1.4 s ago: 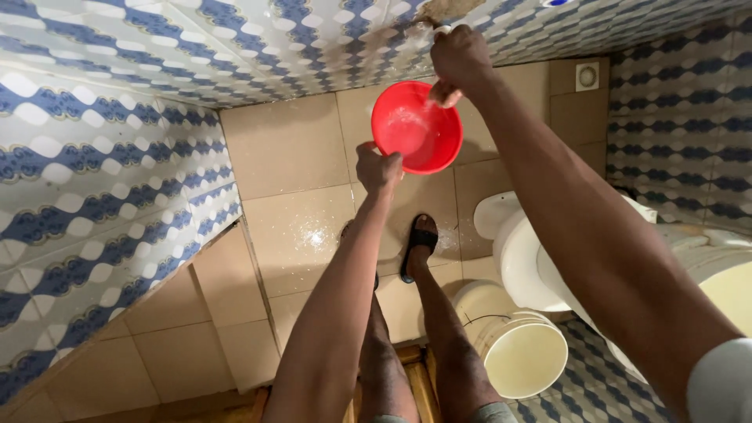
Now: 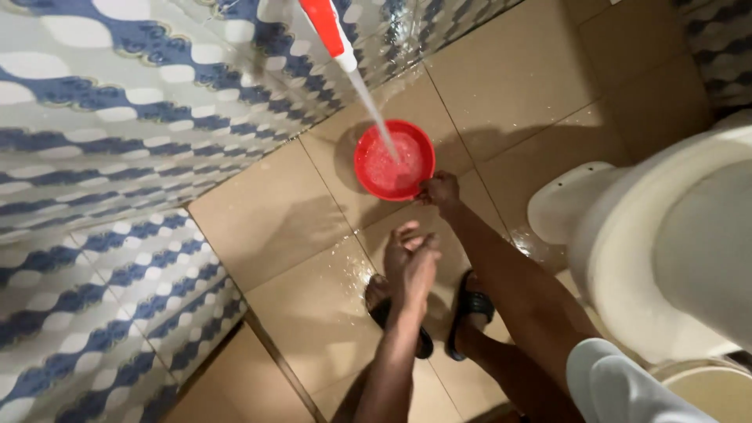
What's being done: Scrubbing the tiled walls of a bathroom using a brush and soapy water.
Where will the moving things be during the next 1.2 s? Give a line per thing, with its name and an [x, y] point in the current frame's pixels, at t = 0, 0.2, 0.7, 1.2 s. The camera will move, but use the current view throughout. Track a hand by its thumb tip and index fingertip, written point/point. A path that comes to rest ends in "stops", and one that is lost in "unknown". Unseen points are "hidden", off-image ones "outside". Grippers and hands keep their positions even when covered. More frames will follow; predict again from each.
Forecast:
red plastic basin: [394, 160] [405, 161] [433, 124] [433, 124]
left hand: [430, 236]/[413, 223] [454, 231]/[440, 220] [460, 231]/[450, 222] [470, 235]/[457, 222]
right hand: [422, 180]/[421, 179] [422, 184]/[419, 185] [486, 221]/[488, 230] [494, 211]/[495, 221]

